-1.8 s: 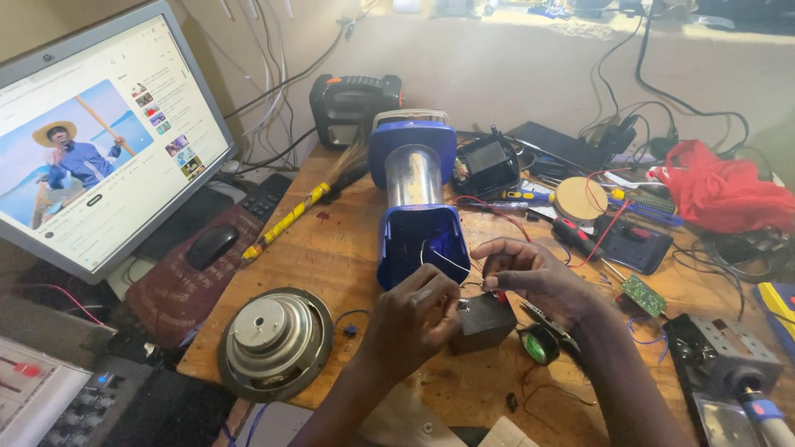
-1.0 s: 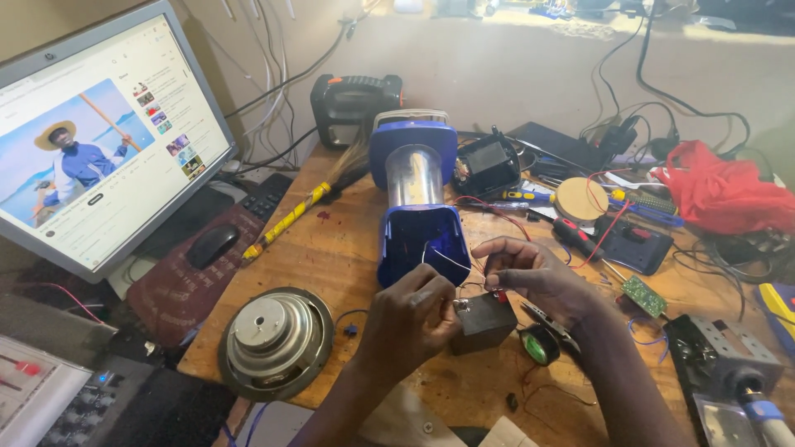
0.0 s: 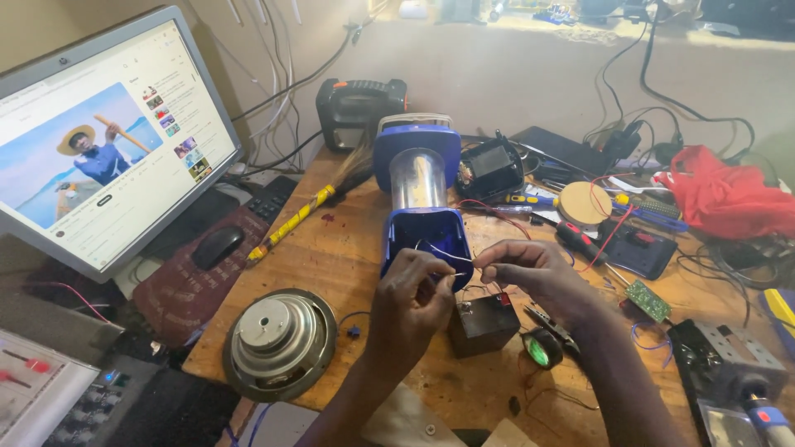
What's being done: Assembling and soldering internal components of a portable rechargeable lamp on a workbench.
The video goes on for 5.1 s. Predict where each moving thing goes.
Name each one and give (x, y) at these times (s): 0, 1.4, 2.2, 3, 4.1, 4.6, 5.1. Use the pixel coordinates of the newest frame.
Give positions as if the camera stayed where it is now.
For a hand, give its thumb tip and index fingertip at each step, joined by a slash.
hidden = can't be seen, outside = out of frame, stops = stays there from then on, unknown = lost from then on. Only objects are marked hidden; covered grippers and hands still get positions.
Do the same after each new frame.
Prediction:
white lamp wire: (419, 246) (429, 268) (434, 269) (434, 269) (434, 269) (417, 294) (427, 294)
white lamp wire: (452, 256) (458, 270) (461, 275) (477, 252) (475, 256) (483, 241) (483, 247)
left hand: (449, 282)/(451, 278) (446, 287)/(440, 291) (457, 288)/(453, 297) (462, 293)/(456, 297) (462, 293)/(455, 295) (428, 329)/(427, 314) (413, 308)/(426, 292)
right hand: (485, 275)/(476, 266) (500, 279)/(497, 287) (509, 293)/(496, 298) (499, 281)/(497, 280) (497, 284)/(496, 287) (503, 262)/(500, 263) (513, 270)/(503, 262)

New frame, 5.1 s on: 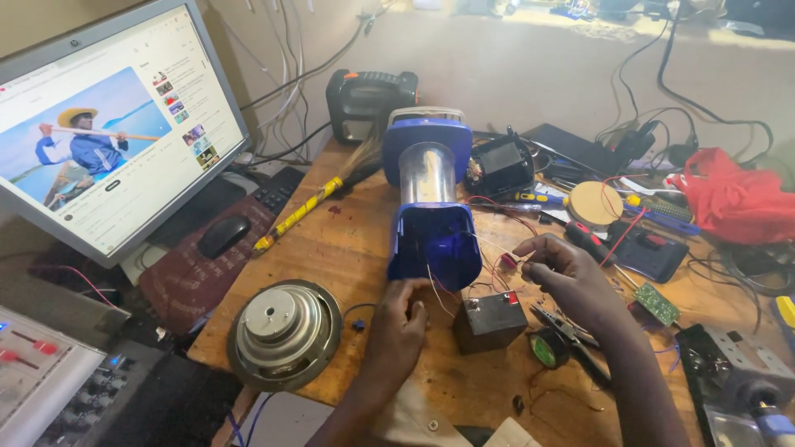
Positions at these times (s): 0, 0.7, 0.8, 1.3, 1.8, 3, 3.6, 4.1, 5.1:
white lamp wire: (436, 289) (434, 281) (441, 279) (444, 258) (452, 259) (445, 268) (447, 270) (446, 268) (444, 258)
white lamp wire: (494, 243) (479, 253) (469, 246) (469, 246) (469, 246) (486, 262) (482, 255) (477, 251) (467, 242)
left hand: (422, 303)/(434, 287) (422, 261)/(423, 254) (429, 262)/(428, 252) (431, 268)/(431, 249) (449, 275)/(455, 278) (474, 296)/(476, 302) (472, 293)/(478, 298) (470, 295)/(479, 302) (467, 272)/(474, 270)
right hand: (525, 267)/(514, 259) (522, 264)/(517, 248) (489, 276)/(482, 257) (466, 269)/(464, 273) (480, 270)/(470, 268) (549, 281)/(531, 277) (523, 285)/(515, 261) (511, 289)/(508, 262) (479, 277)/(473, 270)

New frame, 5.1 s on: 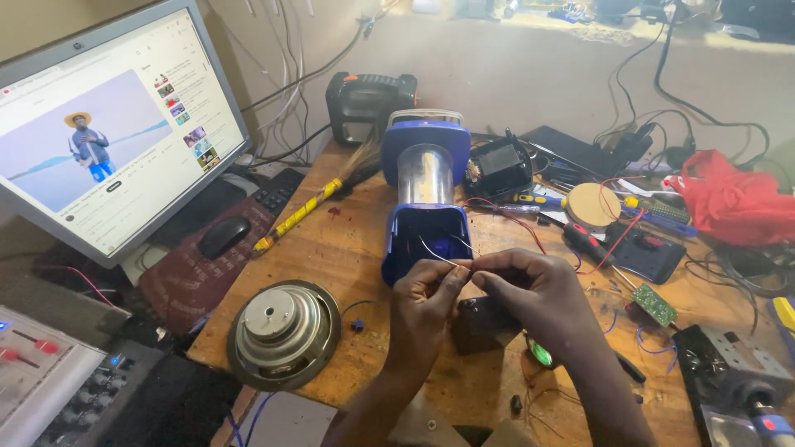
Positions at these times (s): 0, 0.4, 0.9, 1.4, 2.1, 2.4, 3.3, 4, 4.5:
white lamp wire: (441, 258) (442, 259) (441, 262) (445, 251) (445, 255) (448, 247) (445, 294) (455, 284) hidden
white lamp wire: (463, 243) (463, 243) (463, 243) (463, 243) (463, 243) (463, 243) (464, 248) (487, 244) (478, 246)
red lamp wire: hidden hidden hidden hidden hidden hidden (431, 261) (445, 249) (454, 258)
left hand: (464, 272)/(471, 270) (459, 292)/(466, 286) (469, 293)/(467, 289) (460, 279)/(470, 287) (451, 256)/(465, 269) (453, 275)/(447, 265) (444, 266)/(438, 261) (448, 256)/(454, 265) (464, 282)/(467, 267)
right hand: (475, 277)/(470, 271) (463, 277)/(460, 278) (465, 280)/(458, 282) (466, 260)/(462, 267) (468, 265)/(460, 265) (470, 257)/(462, 259) (470, 270)/(466, 273) (503, 264)/(496, 263) (535, 258)/(533, 241)

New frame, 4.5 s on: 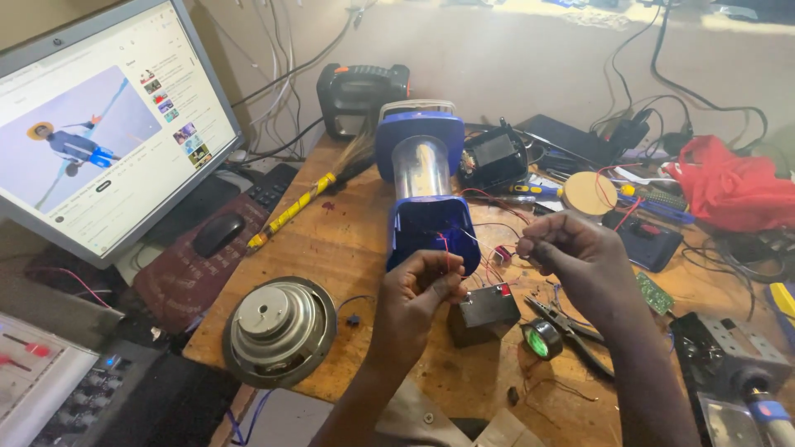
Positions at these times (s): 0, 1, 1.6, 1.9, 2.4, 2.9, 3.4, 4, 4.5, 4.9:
red lamp wire: (446, 252) (466, 237) (455, 244) (455, 252) (468, 240) stops
left hand: (457, 276)/(459, 261) (489, 276)/(480, 245) (477, 274)/(479, 266) (478, 273)/(480, 273) (467, 272)/(472, 262) (466, 281)/(470, 259) (468, 294)/(466, 258) (467, 290)/(467, 290) (466, 295)/(463, 297) (466, 296)/(460, 301)
right hand: (529, 250)/(526, 233) (492, 269)/(483, 258) (491, 279)/(484, 276) (495, 271)/(485, 267) (488, 280)/(482, 280) (480, 295)/(474, 294) (486, 290)/(488, 290) (500, 286)/(499, 279) (509, 287)/(510, 276) (506, 290)/(508, 283)

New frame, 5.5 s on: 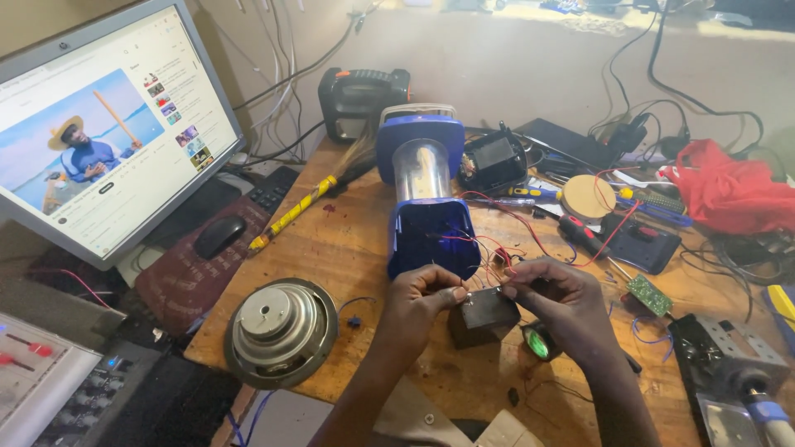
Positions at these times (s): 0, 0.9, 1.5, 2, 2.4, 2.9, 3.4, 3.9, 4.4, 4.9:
red lamp wire: (473, 245) (472, 245) (464, 249) (425, 262) (420, 269) (461, 256) (445, 259) (449, 261) (446, 253) (439, 257)
left hand: (464, 292)/(466, 293) (465, 293)/(462, 299) (488, 317)/(484, 317) (413, 294)/(417, 293) (410, 306)/(412, 301) (449, 299)/(447, 301) (454, 290)/(471, 299) (467, 296)/(460, 323) (458, 291)/(455, 294) (454, 303)/(464, 295)
right hand: (508, 290)/(510, 279) (506, 289)/(507, 282) (511, 295)/(511, 281) (448, 325)/(437, 329) (446, 329)/(439, 333) (471, 292)/(466, 285) (472, 299)/(462, 294) (476, 291)/(473, 293) (505, 276)/(505, 272) (504, 275)/(498, 261)

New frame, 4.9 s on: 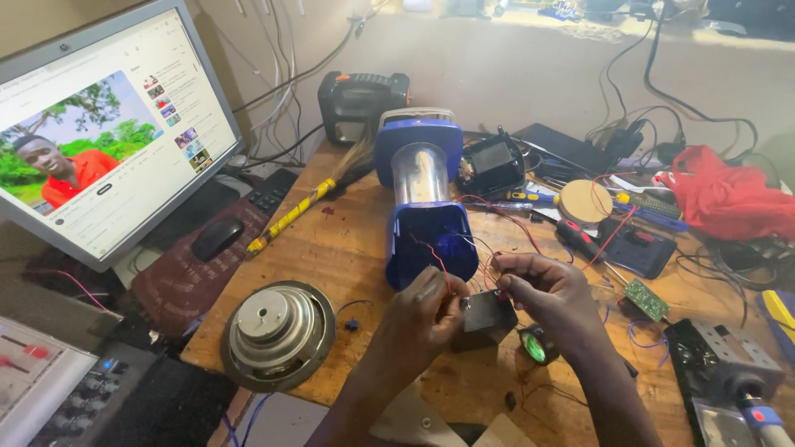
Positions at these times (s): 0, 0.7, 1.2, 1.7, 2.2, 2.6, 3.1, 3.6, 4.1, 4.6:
white lamp wire: (481, 242) (481, 242) (470, 241) (471, 245) (479, 260) (488, 260) (489, 252) stops
left hand: (454, 305)/(464, 298) (445, 306)/(457, 301) (429, 317)/(438, 297) (450, 289)/(450, 287) (445, 279)/(439, 271) (456, 290)/(454, 277) stops
right hand: (503, 278)/(497, 265) (503, 278)/(497, 266) (517, 255)/(502, 252) (490, 266)/(489, 259) (498, 285)/(488, 257) (508, 290)/(497, 257) (505, 285)/(498, 258) (501, 285)/(496, 258) stops

